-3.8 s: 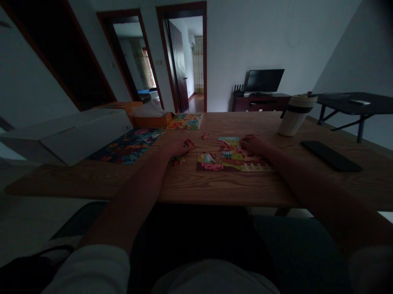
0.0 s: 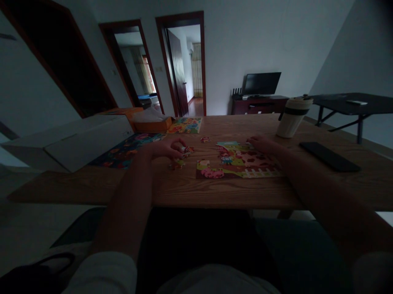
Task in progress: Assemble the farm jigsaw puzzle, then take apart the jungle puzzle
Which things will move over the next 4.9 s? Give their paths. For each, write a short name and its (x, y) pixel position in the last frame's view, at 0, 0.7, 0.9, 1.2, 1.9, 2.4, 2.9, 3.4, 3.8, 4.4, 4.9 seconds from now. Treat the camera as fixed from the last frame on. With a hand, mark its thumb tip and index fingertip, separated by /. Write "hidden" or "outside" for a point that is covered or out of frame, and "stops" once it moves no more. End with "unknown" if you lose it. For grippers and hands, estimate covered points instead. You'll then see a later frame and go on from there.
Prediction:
pale blue sky puzzle piece: hidden (205, 166) (213, 158) (238, 136) (248, 130) (250, 139) (246, 143) (246, 143) (246, 143) (251, 143) (251, 143)
left hand: (181, 159)/(186, 150) (204, 163)/(205, 156) (205, 155)/(201, 153) (199, 148)/(196, 147) (197, 148)/(196, 148) (198, 150)/(197, 149) stops

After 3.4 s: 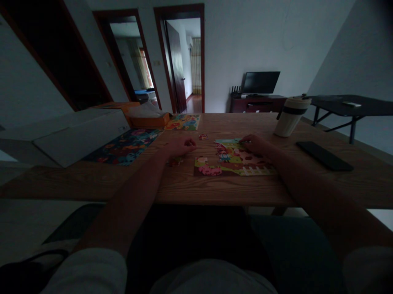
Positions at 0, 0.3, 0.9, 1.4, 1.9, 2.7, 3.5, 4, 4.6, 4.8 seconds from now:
left hand: (196, 148)/(195, 148) (196, 148)/(194, 148) (196, 149)/(194, 148) (196, 149)/(194, 148) (192, 145)/(192, 144) (179, 142)/(178, 141) (187, 150)/(186, 143) (195, 147)/(196, 140) (205, 146)/(206, 133) (205, 148)/(207, 135)
right hand: (244, 145)/(239, 143) (246, 144)/(241, 144) (236, 150)/(232, 144) (232, 150)/(230, 144) (226, 152)/(219, 148) (221, 162)/(214, 154) (224, 162)/(218, 156) (236, 148)/(234, 142) (235, 151)/(235, 147) (235, 151)/(235, 146)

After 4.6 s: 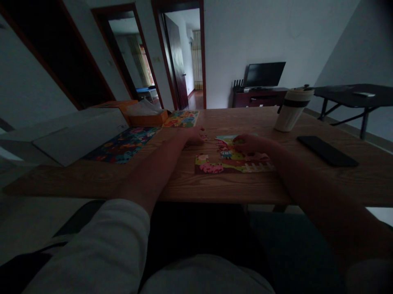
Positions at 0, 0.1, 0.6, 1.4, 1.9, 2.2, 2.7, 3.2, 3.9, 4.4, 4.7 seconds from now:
blue and red puzzle piece: (178, 144) (178, 144) (178, 144) (178, 144) (178, 144) (178, 144) (180, 145) (180, 140) (185, 139) hidden hidden
red and white puzzle piece: (203, 136) (203, 138) (209, 141) (210, 143) (199, 148) stops
left hand: (203, 143)/(204, 130) (202, 145)/(205, 132) (208, 149)/(214, 139) (216, 146)/(216, 143) (184, 131)/(185, 122) (170, 146)/(170, 141) (181, 149)/(182, 137) (182, 141)/(181, 132) (178, 147)/(183, 133) unknown

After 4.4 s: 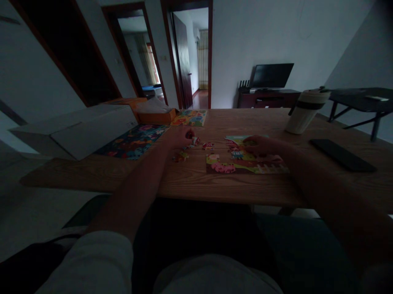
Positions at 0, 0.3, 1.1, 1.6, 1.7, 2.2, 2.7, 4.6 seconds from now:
red patterned puzzle piece: (176, 141) (176, 141) (176, 141) (176, 141) (176, 141) (176, 141) (176, 138) (186, 155)

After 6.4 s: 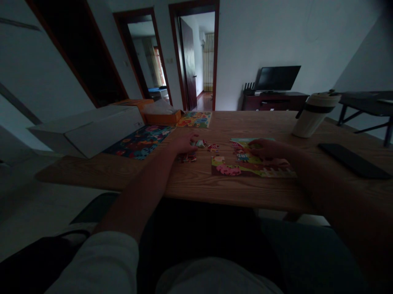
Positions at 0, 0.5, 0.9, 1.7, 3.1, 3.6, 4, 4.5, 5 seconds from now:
partly assembled farm puzzle: (251, 160) (251, 160) (251, 160) (251, 160) (251, 160) (251, 160) (251, 160) (253, 160) (259, 161)
pale blue sky puzzle piece: hidden hidden hidden hidden hidden hidden (267, 141) (270, 140) (276, 142)
blue and red puzzle piece: (200, 144) (200, 144) (200, 144) (200, 144) (200, 144) (200, 144) (200, 144) (203, 144) (207, 139)
red barn roof puzzle piece: hidden (193, 141) (193, 138) (224, 139) (228, 140) (226, 141) (226, 141) (229, 141) (233, 142)
right hand: (249, 151)/(248, 146) (249, 151)/(249, 146) (249, 151)/(248, 146) (247, 151)/(245, 145) (247, 150)/(245, 145) (244, 150)/(244, 146) (233, 156)/(230, 150) (236, 156)/(233, 151) (243, 157)/(239, 154)

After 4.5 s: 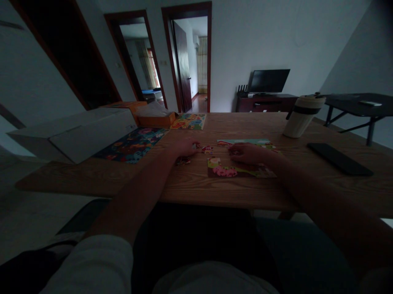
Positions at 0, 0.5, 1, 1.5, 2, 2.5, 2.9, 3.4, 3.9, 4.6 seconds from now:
pale blue sky puzzle piece: (262, 141) (268, 143) stops
blue and red puzzle piece: (196, 147) (200, 142) (223, 143) stops
red and white puzzle piece: (208, 149) (208, 149) (208, 149) (208, 149) (208, 149) (208, 149) (208, 149) (208, 150) (219, 148) (224, 149)
left hand: (200, 151)/(201, 147) (199, 142)/(202, 141) (225, 145)/(225, 144) (225, 144)/(224, 143) (224, 145)/(226, 145) (214, 140)/(217, 133) (182, 138)/(183, 135) (206, 155)/(210, 147) (217, 152)/(218, 146) (219, 151)/(223, 148)
right hand: (231, 157)/(227, 153) (237, 159)/(233, 156) (240, 160)/(234, 156) stops

